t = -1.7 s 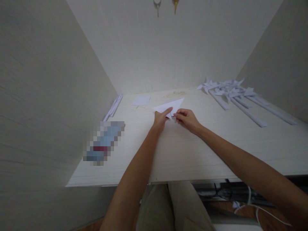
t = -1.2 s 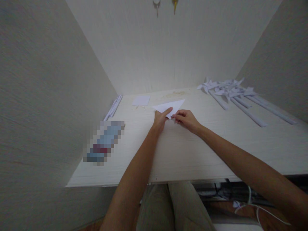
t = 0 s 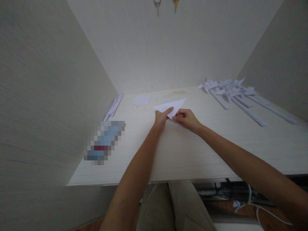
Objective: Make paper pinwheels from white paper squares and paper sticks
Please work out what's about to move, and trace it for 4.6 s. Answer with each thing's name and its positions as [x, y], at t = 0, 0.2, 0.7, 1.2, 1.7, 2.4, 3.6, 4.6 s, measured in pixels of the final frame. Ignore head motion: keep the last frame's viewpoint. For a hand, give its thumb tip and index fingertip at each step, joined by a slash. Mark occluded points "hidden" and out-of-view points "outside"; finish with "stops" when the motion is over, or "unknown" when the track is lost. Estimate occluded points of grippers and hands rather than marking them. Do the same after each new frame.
white paper square (pinwheel head): [172, 107] [172, 107] [172, 107] [172, 107] [166, 105] [172, 106] [173, 107] [174, 107]
left hand: [174, 108]/[171, 107] [173, 108]/[171, 106] [175, 109]/[172, 107] [170, 105]/[168, 104] [164, 104]/[162, 102] [172, 107]/[169, 103] [174, 107]/[172, 104] [175, 108]/[173, 105]
right hand: [173, 119]/[174, 118] [174, 119]/[174, 118] [171, 117]/[173, 119] [172, 119]/[174, 121] [174, 117]/[174, 113] [176, 110]/[175, 112] stops

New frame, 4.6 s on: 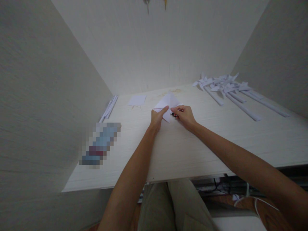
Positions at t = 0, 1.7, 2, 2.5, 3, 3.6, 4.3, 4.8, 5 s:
white paper square (pinwheel head): [169, 106] [171, 111] [172, 110] [172, 111] [167, 108] [167, 107] [167, 106] stops
left hand: [169, 107]/[167, 104] [170, 111]/[169, 111] [172, 112]/[170, 109] [172, 114]/[171, 110] [166, 108]/[164, 106] [166, 107]/[163, 105] [168, 108]/[166, 106] stops

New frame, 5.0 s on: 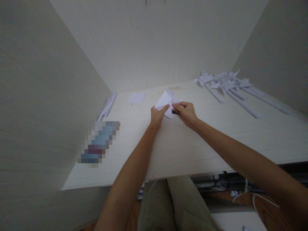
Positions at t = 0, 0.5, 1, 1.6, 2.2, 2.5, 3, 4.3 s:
white paper square (pinwheel head): [168, 103] [169, 103] [170, 103] [171, 108] [172, 111] [172, 116] [174, 120] [168, 107]
left hand: [169, 105]/[167, 104] [170, 106]/[167, 104] [170, 106]/[168, 104] [167, 104]/[169, 105] [171, 109]/[168, 105] [171, 115]/[170, 104] [172, 119]/[174, 109] [165, 106]/[160, 101]
right hand: [172, 105]/[174, 108] [173, 105]/[174, 108] [173, 105]/[180, 103] [175, 107]/[182, 97] [174, 109]/[182, 95] [174, 113]/[178, 98] [175, 117]/[174, 100] [176, 109]/[178, 105]

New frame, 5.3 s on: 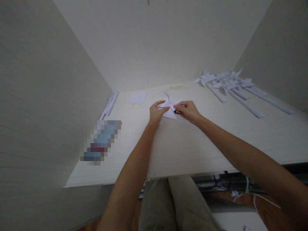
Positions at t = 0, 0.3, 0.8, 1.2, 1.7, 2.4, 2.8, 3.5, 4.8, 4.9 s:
white paper square (pinwheel head): [169, 107] [171, 107] [171, 107] [171, 107] [172, 107] [173, 109] [173, 113] [174, 118] [177, 119] [175, 114]
left hand: [170, 108]/[166, 101] [171, 108]/[167, 101] [171, 108]/[167, 101] [171, 109]/[168, 102] [172, 109]/[169, 102] [173, 110]/[169, 101] [173, 111]/[168, 101] [174, 113]/[171, 103] [174, 118]/[172, 110] [172, 113]/[168, 107]
right hand: [174, 107]/[175, 110] [174, 106]/[176, 110] [173, 107]/[175, 110] [173, 107]/[176, 110] [173, 107]/[176, 110] [175, 108]/[184, 97] [174, 111]/[181, 98] [175, 115]/[177, 99] [177, 115]/[175, 101] [179, 108]/[178, 98]

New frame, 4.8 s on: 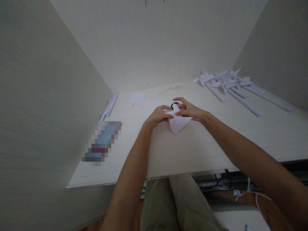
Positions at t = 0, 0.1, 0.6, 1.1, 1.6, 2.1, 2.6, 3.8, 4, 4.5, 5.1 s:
white paper square (pinwheel head): [176, 119] [174, 114] [170, 108] [170, 108] [169, 108] [170, 108] [170, 108] [170, 108] [170, 108] [170, 106] [170, 106]
left hand: [174, 118]/[172, 110] [171, 113]/[168, 107] [167, 108]/[162, 104] [168, 108]/[163, 105] [167, 108]/[163, 104] [169, 109]/[165, 104] [169, 109]/[166, 104] [170, 109]/[166, 103] [169, 110]/[166, 103] [168, 108]/[163, 102] [169, 108]/[164, 101]
right hand: [177, 115]/[174, 101] [178, 107]/[177, 98] [176, 112]/[176, 109] [176, 114]/[174, 110] [175, 110]/[174, 111] [173, 108]/[173, 111] [172, 108]/[174, 112] [172, 108]/[174, 112] [172, 108]/[174, 112] [167, 114]/[175, 98] [168, 111]/[175, 98]

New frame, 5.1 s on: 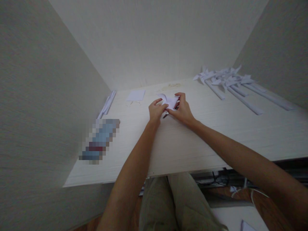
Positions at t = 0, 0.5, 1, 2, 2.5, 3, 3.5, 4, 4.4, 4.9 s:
white paper square (pinwheel head): [170, 103] [169, 103] [168, 103] [147, 106] [146, 105] [149, 105] [154, 104] [161, 106] [162, 105] [164, 106]
thin wooden toothpick: [138, 103] [138, 103] [138, 103] [138, 103] [147, 103] [158, 104] [171, 105] [171, 105] [169, 106] [167, 107]
left hand: [168, 105]/[164, 99] [168, 105]/[162, 98] [166, 103]/[160, 97] [145, 105]/[143, 99] [143, 105]/[139, 99] [146, 104]/[143, 99] [153, 103]/[151, 98] [161, 106]/[155, 102] [161, 106]/[156, 103] [164, 108]/[159, 104]
right hand: [168, 109]/[175, 96] [167, 110]/[174, 97] [175, 102]/[179, 94] [141, 99]/[143, 101] unknown

